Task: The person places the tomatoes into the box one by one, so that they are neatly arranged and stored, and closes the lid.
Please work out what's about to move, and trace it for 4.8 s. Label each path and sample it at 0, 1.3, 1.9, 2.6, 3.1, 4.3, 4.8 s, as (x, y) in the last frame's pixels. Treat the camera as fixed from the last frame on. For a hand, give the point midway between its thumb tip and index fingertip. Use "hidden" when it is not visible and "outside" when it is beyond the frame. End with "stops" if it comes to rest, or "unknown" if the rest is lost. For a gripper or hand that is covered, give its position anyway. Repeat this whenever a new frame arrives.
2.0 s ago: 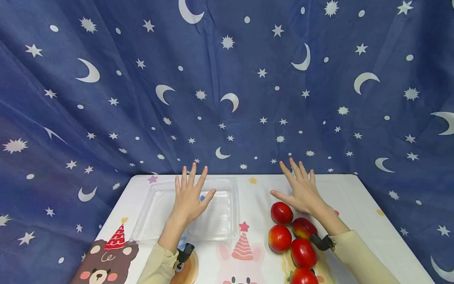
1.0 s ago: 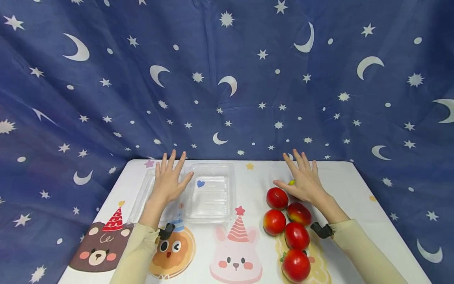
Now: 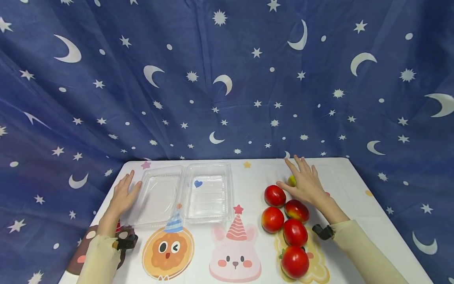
red and yellow tomato: (294, 182) (297, 185) (294, 184) (248, 161) (208, 173) (199, 176) (202, 176)
left hand: (136, 176) (137, 188) stops
right hand: (281, 172) (299, 178) (293, 179) (248, 158) (207, 171) (200, 175) (208, 171)

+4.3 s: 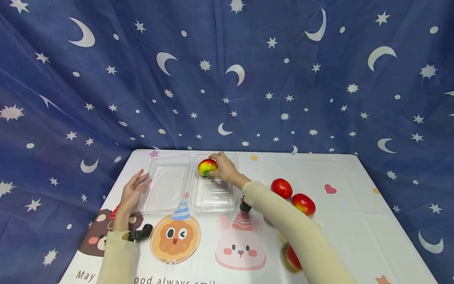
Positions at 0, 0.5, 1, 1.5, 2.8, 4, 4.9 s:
red and yellow tomato: (282, 189) (282, 189) (282, 189) (282, 189) (285, 180) (228, 163) (208, 181)
right hand: (208, 166) (216, 163) (233, 159) (262, 178) (282, 180) (226, 159) (208, 175)

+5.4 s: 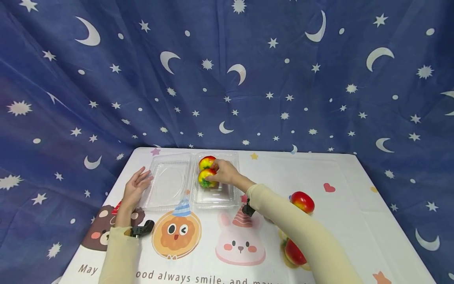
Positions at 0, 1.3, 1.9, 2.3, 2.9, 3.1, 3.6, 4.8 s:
red and yellow tomato: (208, 178) (209, 178) (208, 183) (207, 182) (207, 180) (209, 180) (220, 174) (224, 167)
right hand: (209, 174) (211, 173) (210, 175) (210, 174) (209, 179) (210, 177) (218, 170) (223, 163)

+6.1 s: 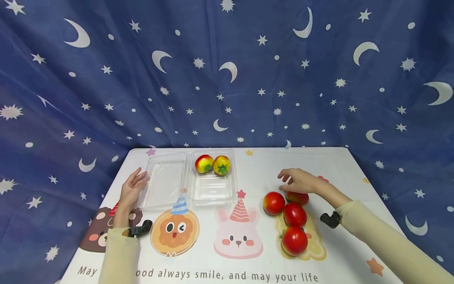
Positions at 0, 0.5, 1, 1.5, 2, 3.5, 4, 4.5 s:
red and yellow tomato: (297, 196) (302, 192) (302, 185) (303, 182) (285, 161) (201, 172) (203, 177) (205, 176)
right hand: (277, 185) (295, 189) (298, 184) (300, 177) (285, 159) (200, 171) (202, 174) (203, 174)

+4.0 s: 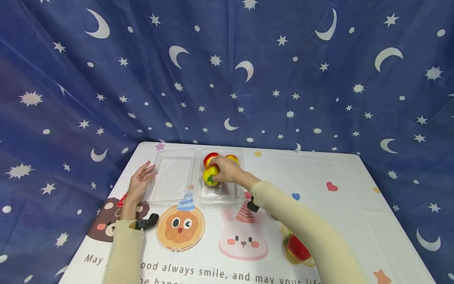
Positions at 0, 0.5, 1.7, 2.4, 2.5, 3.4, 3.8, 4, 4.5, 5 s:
right hand: (211, 173) (212, 172) (213, 172) (247, 176) (253, 178) (295, 197) (302, 202) (304, 205) (302, 217) (303, 215)

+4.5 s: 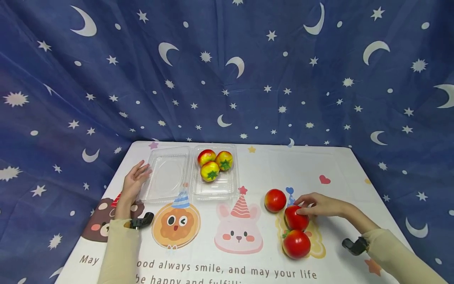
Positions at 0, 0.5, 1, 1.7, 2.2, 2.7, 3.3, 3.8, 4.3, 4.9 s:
red and yellow tomato: (297, 218) (297, 215) (292, 202) (273, 188) (255, 178) (233, 175) (220, 183) (215, 185) (206, 186) (206, 186)
right hand: (295, 210) (296, 209) (292, 197) (274, 183) (254, 169) (233, 165) (221, 175) (218, 179) (211, 179) (211, 178)

